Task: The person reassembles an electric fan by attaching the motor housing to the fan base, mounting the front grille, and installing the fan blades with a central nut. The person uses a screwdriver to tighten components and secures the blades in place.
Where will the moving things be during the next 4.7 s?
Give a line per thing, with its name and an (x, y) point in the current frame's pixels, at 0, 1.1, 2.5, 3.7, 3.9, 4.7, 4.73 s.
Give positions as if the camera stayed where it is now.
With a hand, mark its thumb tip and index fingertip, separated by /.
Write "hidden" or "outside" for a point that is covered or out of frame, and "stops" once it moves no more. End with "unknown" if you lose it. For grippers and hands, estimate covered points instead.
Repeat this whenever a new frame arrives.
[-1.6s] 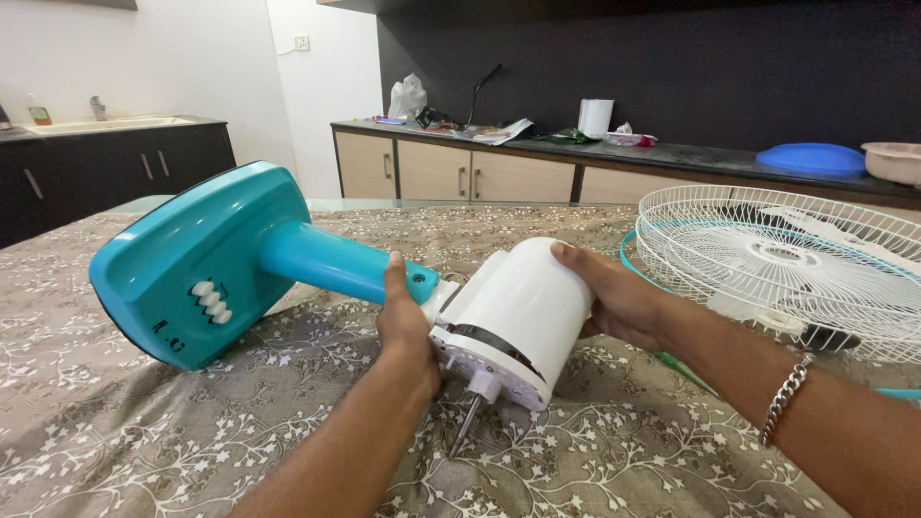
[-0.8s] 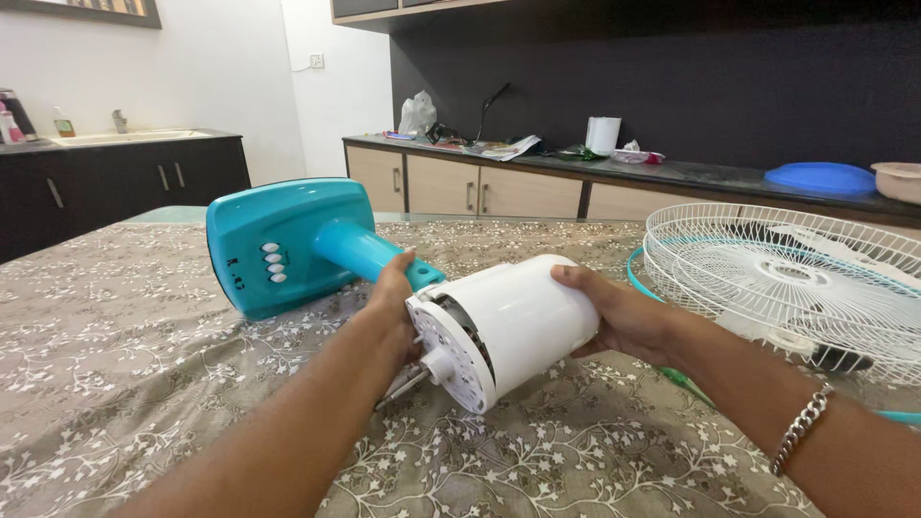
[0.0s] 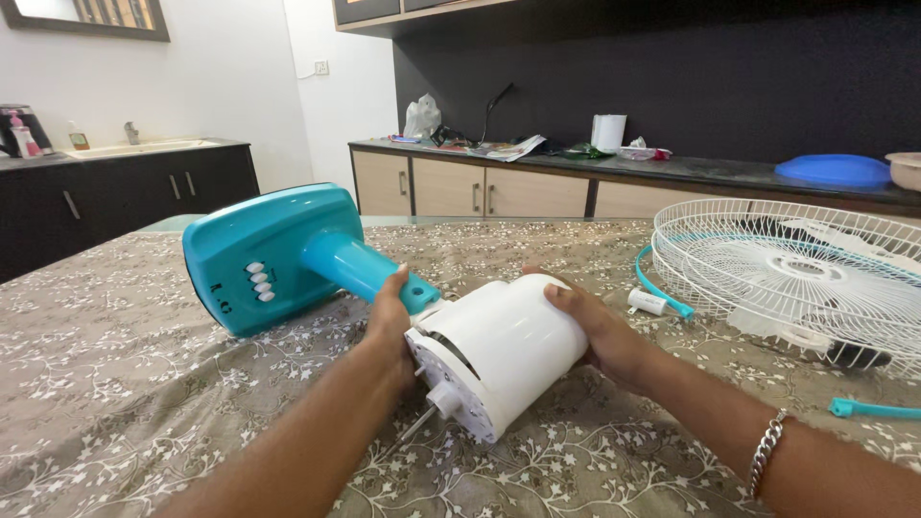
left hand: (403, 266)/(437, 292) (414, 268)/(446, 293) (443, 282)/(459, 300) (424, 268)/(463, 304) (416, 281)/(463, 314) (447, 380)/(456, 309) (447, 382)/(457, 310)
right hand: (551, 287)/(530, 275) (544, 277)/(524, 281) (506, 283)/(501, 271) (541, 290)/(519, 290) (528, 286)/(510, 293) (529, 457)/(502, 326) (528, 457)/(503, 326)

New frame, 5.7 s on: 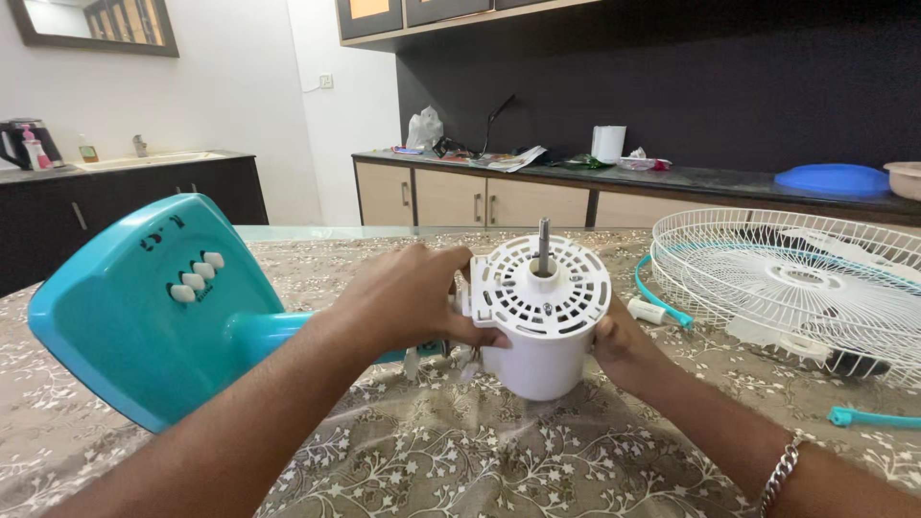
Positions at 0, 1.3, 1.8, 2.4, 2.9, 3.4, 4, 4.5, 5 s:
teal fan body with white motor housing: (295, 331) (323, 330) (318, 330) (362, 343) (374, 352) (312, 350) (294, 337) (301, 331) (384, 345)
left hand: (503, 357)/(462, 286) (560, 368)/(553, 238) (548, 360)/(542, 230) (482, 341)/(497, 242) (481, 339)/(462, 287) (505, 331)/(473, 279) (493, 338)/(477, 258) (487, 335)/(465, 264) (519, 310)/(501, 226)
right hand: (619, 329)/(567, 276) (540, 359)/(575, 272) (538, 355)/(574, 274) (541, 354)/(591, 262) (511, 342)/(532, 281) (525, 326)/(521, 282) (514, 314)/(508, 284) (509, 309)/(504, 283) (529, 345)/(585, 258)

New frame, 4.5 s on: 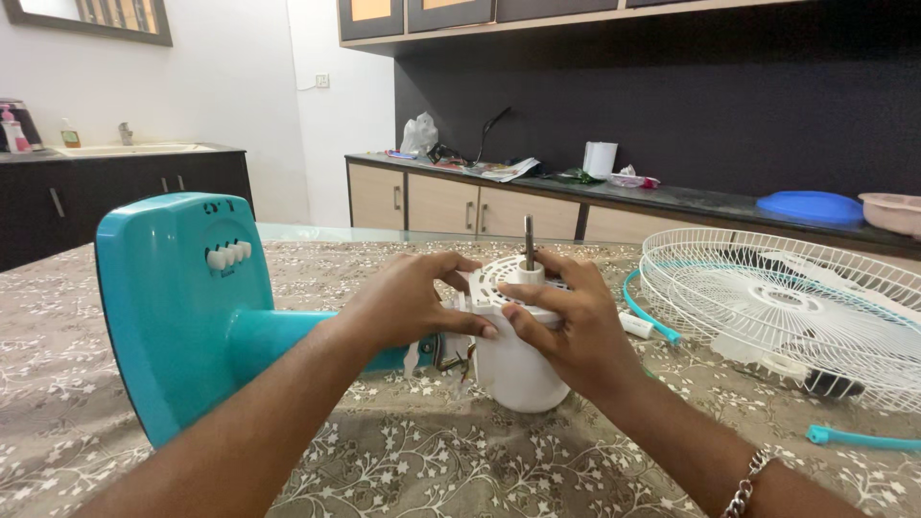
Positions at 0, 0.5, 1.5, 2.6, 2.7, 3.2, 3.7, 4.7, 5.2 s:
teal fan body with white motor housing: (302, 328) (384, 347) (381, 360) (358, 372) (358, 374) (359, 380) (296, 350) (303, 356) (287, 348)
left hand: (489, 342)/(468, 271) (522, 318)/(504, 236) (527, 328)/(495, 262) (467, 337)/(465, 284) (465, 338)/(466, 285) (466, 338)/(467, 284) (516, 366)/(494, 255) (518, 392)/(502, 238) (477, 360)/(468, 260)
right hand: (511, 317)/(507, 291) (529, 353)/(587, 271) (501, 379)/(544, 298) (502, 396)/(549, 316) (501, 397)/(549, 318) (497, 396)/(545, 318) (510, 395)/(576, 300) (503, 383)/(547, 292) (498, 378)/(556, 282)

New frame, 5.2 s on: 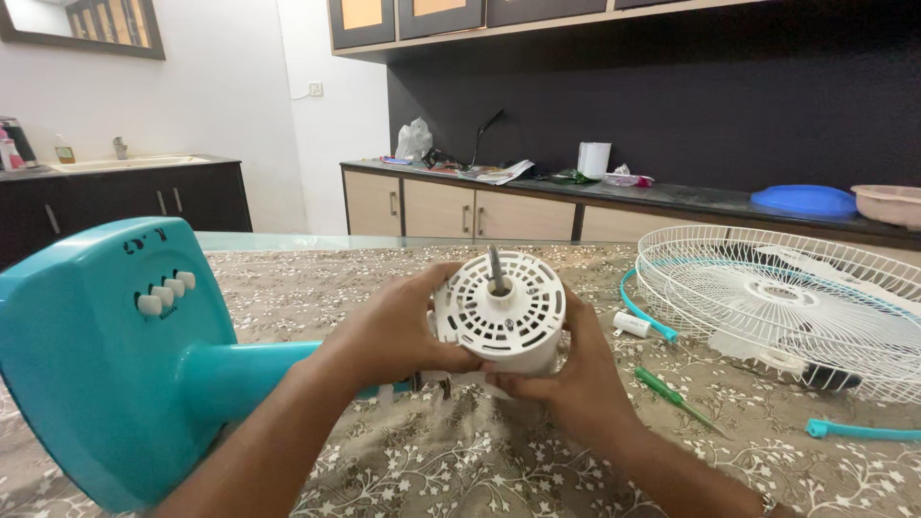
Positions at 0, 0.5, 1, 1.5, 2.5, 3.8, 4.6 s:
teal fan body with white motor housing: (288, 360) (389, 368) (316, 360) (397, 379) (396, 379) (357, 372) (357, 372)
white wire fan grille: (779, 294) (779, 294) (779, 294) (783, 288) (537, 221) (544, 280) (545, 286)
left hand: (475, 366)/(463, 267) (519, 340)/(505, 286) (536, 354)/(502, 267) (516, 370)/(511, 277) (491, 348)/(491, 286) (332, 228)/(361, 240) (343, 234)/(356, 253)
right hand: (497, 382)/(550, 285) (534, 358)/(591, 282) (625, 322)/(644, 285) (771, 335)/(776, 321) (824, 375)/(791, 341) (835, 354)/(821, 348) (845, 366)/(820, 361)

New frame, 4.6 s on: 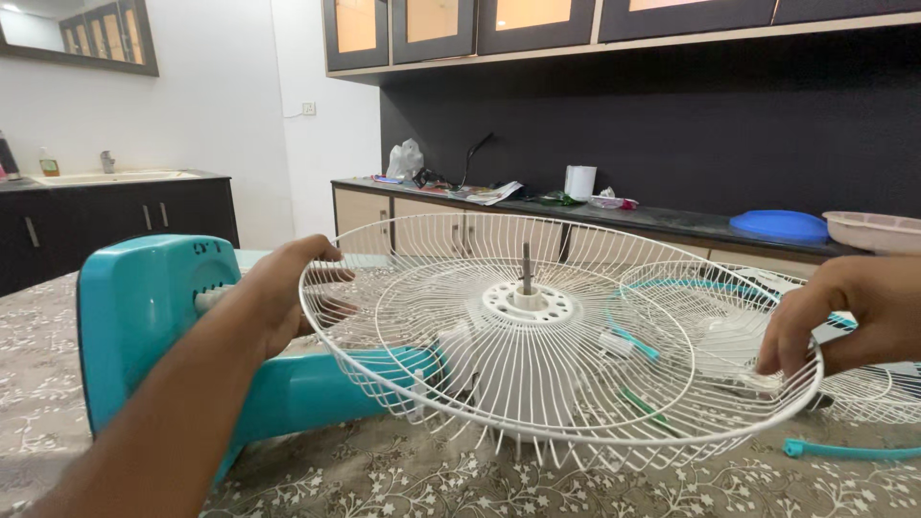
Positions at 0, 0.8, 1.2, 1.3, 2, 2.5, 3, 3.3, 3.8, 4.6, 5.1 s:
teal fan body with white motor housing: (345, 386) (345, 386) (345, 386) (345, 386) (333, 386) (323, 331) (317, 351) (315, 350) (302, 358) (313, 361) (313, 357)
white wire fan grille: (527, 305) (522, 309) (519, 307) (519, 307) (519, 307) (494, 287) (498, 311) (498, 314) (504, 331) (517, 329) (518, 326)
left hand: (331, 252)/(343, 271) (327, 275)/(326, 282) (341, 192)/(314, 195) (301, 180)/(282, 188) (261, 363)/(310, 396) (271, 315)/(322, 312) (295, 350)/(324, 393) (303, 294)/(288, 316) (514, 322)/(503, 286) (517, 321)/(504, 319) (516, 314)/(502, 313)
right hand: (803, 382)/(781, 378) (814, 369)/(737, 319) (531, 226)/(524, 218) (507, 251)/(505, 253) (517, 273)/(515, 278) (494, 259)/(487, 254) (502, 290)/(494, 280) (505, 295)/(495, 283) (511, 298)/(505, 289) (674, 268)/(675, 259) (701, 239)/(675, 267)

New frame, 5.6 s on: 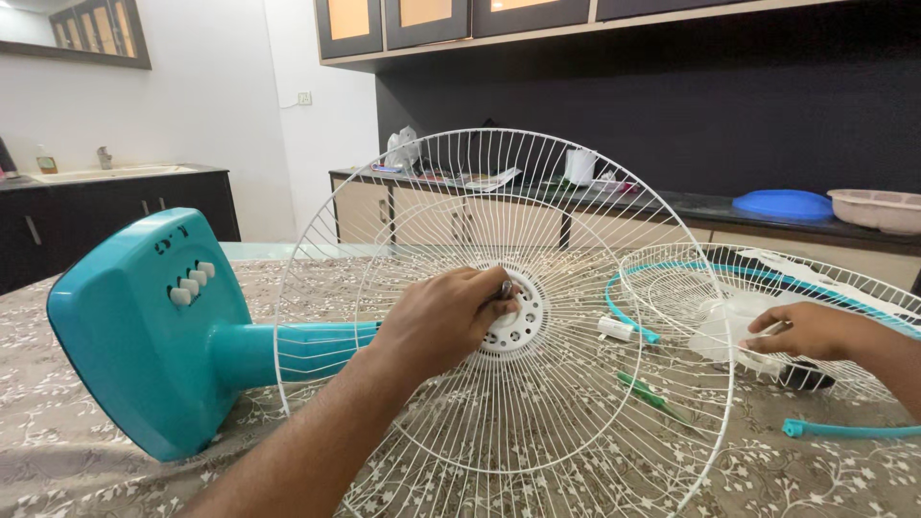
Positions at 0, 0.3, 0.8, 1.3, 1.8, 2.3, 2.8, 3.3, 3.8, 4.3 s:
white wire fan grille: (515, 314) (514, 312) (513, 312) (507, 316) (504, 326) (504, 327) (501, 320) (498, 321) (497, 319) (496, 313)
white plastic lock nut: (761, 363) (762, 357) (783, 271) (508, 256) (495, 301) (496, 304) (490, 303) (488, 300) (489, 297) (486, 290)
left hand: (511, 304)/(499, 300) (510, 301)/(500, 295) (508, 300)/(498, 297) (505, 301)/(493, 300) (497, 310)/(485, 283) (502, 327)/(499, 274) (512, 373)/(500, 252) (518, 353)/(492, 263) (517, 333)/(492, 262) (514, 326)/(489, 252)
right hand: (747, 345)/(763, 332) (757, 359)/(768, 341) (767, 276)/(793, 259) (522, 270)/(511, 246) (509, 302)/(496, 282) (511, 298)/(506, 285) (508, 290)/(503, 276) (505, 285)/(502, 270) (505, 287)/(501, 273) (499, 282)/(496, 267)

